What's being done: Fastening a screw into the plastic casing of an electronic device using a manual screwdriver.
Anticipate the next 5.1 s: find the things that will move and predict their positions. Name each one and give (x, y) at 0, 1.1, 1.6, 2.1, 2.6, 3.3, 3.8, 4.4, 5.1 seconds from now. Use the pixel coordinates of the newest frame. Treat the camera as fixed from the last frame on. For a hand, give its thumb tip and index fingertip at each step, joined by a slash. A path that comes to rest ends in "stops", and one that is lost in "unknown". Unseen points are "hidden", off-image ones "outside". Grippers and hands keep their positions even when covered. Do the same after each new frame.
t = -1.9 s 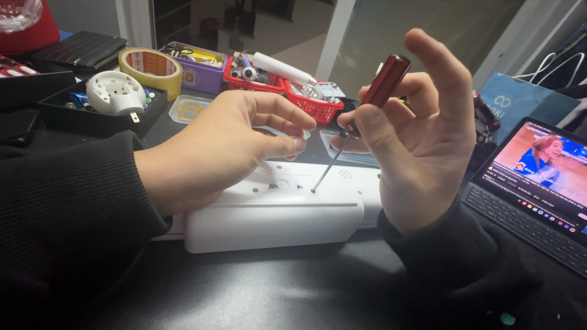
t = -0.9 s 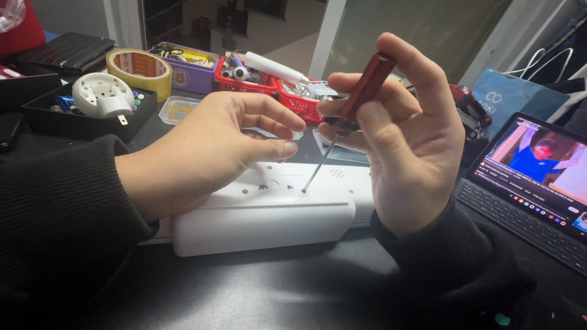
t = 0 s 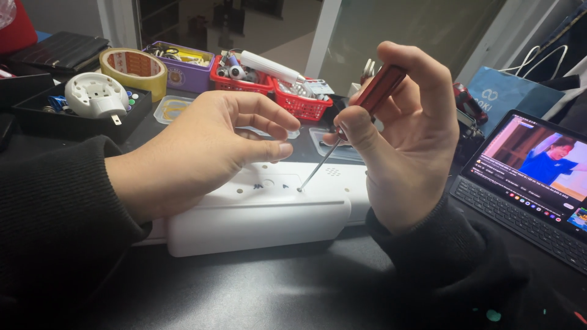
red-handled screwdriver: (358, 112) (352, 112) (350, 111) (356, 114) (356, 114) (347, 111) (352, 118) (346, 146) (367, 165)
small metal screw: hidden hidden hidden hidden hidden hidden hidden (306, 143) (341, 176)
left hand: (294, 151)/(299, 136) (292, 155)/(297, 137) (294, 155)/(298, 137) (294, 157)/(298, 138) (294, 159)/(298, 138) (298, 167)/(303, 143) (306, 153)/(302, 118) (302, 147)/(289, 92) (301, 218)/(310, 174)
right hand: (340, 111)/(383, 55) (371, 108)/(374, 46) (370, 109)/(371, 43) (338, 109)/(376, 56) (344, 109)/(380, 64) (339, 102)/(365, 60) (323, 107)/(322, 84) (295, 147)/(301, 144) (354, 176)/(345, 174)

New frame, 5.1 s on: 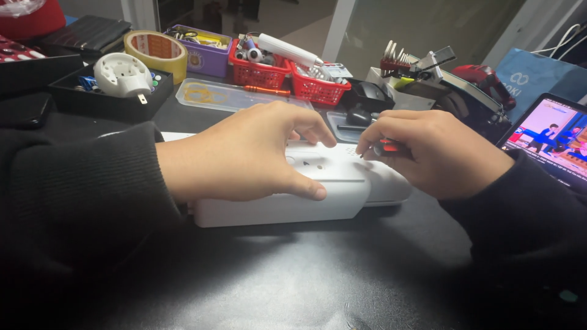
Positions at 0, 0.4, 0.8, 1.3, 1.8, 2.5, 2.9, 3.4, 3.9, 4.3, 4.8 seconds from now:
red-handled screwdriver: (389, 147) (398, 163) (385, 164) (381, 153) (398, 189) (457, 92) (440, 108) (428, 116) (410, 106) (392, 97) (393, 101)
long white plastic electronic device: (284, 192) (285, 197) (283, 198) (284, 197) (275, 201) (246, 201) stops
small metal screw: (361, 158) (372, 170) hidden hidden hidden (332, 196) stops
left hand: (322, 195)/(332, 153) (322, 195)/(332, 154) (323, 195)/(333, 155) (323, 194)/(331, 155) (302, 203)/(323, 153) (332, 234)/(314, 176) (331, 235)/(309, 183) (331, 233)/(307, 182) (330, 234)/(306, 183) (330, 232)/(299, 189) (327, 233)/(304, 183)
right hand: (375, 158)/(366, 155) (397, 169)/(383, 174) (392, 159)/(400, 171) (384, 162)/(390, 165) (387, 190)/(357, 184) (467, 83)/(456, 61) (457, 103)/(448, 76) (443, 111)/(435, 88) (409, 107)/(398, 82) (406, 90)/(410, 23) (383, 88)/(409, 31)

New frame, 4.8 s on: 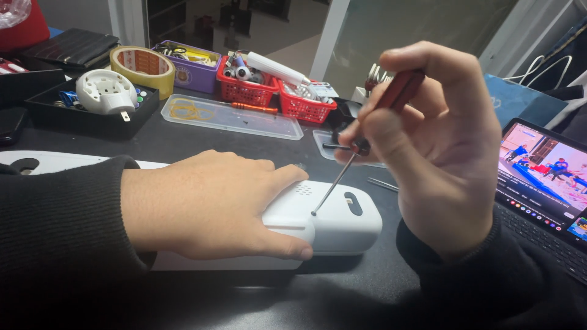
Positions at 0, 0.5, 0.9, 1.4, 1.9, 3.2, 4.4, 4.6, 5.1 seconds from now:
left hand: (312, 251)/(291, 200) (312, 251)/(290, 201) (312, 250)/(290, 200) (311, 251)/(288, 201) (311, 250)/(288, 201) (311, 249)/(284, 204) (311, 250)/(286, 204) (311, 249)/(285, 202) (311, 247)/(279, 204)
right hand: (365, 115)/(388, 64) (361, 124)/(397, 59) (388, 117)/(390, 53) (358, 125)/(400, 69) (389, 116)/(396, 55) (393, 120)/(391, 57) (372, 123)/(394, 60) (355, 129)/(402, 73) (360, 124)/(403, 59)

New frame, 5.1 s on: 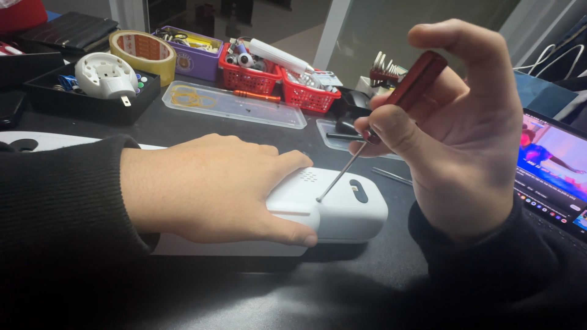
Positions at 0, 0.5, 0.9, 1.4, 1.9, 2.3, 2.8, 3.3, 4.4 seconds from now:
red-handled screwdriver: (387, 114) (385, 115) (373, 106) (347, 104) (346, 107) (366, 112) (373, 113) (338, 23) hidden
right hand: (370, 111)/(418, 41) (376, 109)/(416, 46) (377, 100)/(376, 39) (360, 93)/(336, 20) (358, 83)/(326, 26) (367, 107)/(373, 68) (359, 101)/(383, 76) outside (253, 110)/(263, 111)

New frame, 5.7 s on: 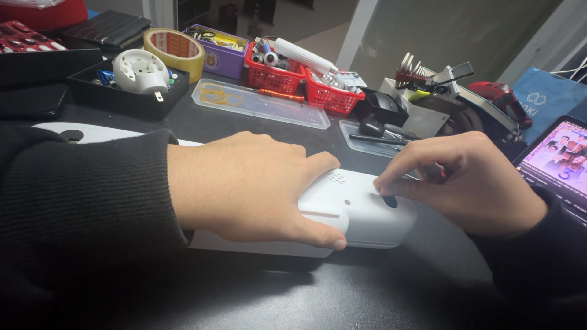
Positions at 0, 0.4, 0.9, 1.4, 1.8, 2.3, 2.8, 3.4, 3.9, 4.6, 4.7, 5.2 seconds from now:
red-handled screwdriver: (440, 171) (445, 171) (440, 173) (464, 142) (489, 109) (488, 121) (479, 122) (474, 122) (472, 120) (466, 117) (465, 116) (457, 113)
right hand: (382, 189)/(382, 195) (384, 193)/(381, 188) (387, 192)/(382, 194) (392, 197)/(382, 198) (469, 108)/(511, 87) (503, 108)/(517, 73) (489, 115)/(501, 82) (481, 112)/(491, 86) (462, 114)/(499, 83) (473, 105)/(500, 54) (466, 107)/(503, 53) (465, 106)/(487, 45)

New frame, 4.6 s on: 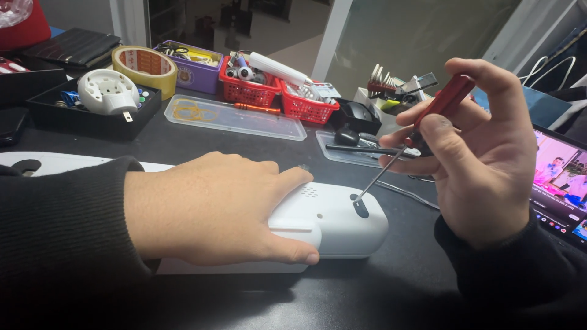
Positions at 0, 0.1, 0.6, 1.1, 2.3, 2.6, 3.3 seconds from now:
left hand: (316, 256)/(298, 198) (316, 256)/(294, 202) (316, 256)/(296, 199) (317, 257)/(298, 199) (318, 255)/(298, 197) (319, 254)/(302, 191) (342, 231)/(331, 181)
right hand: (429, 118)/(448, 71) (422, 119)/(450, 70) (422, 119)/(437, 62) (432, 124)/(444, 66) (413, 122)/(465, 69) (416, 121)/(472, 64) (419, 117)/(470, 64)

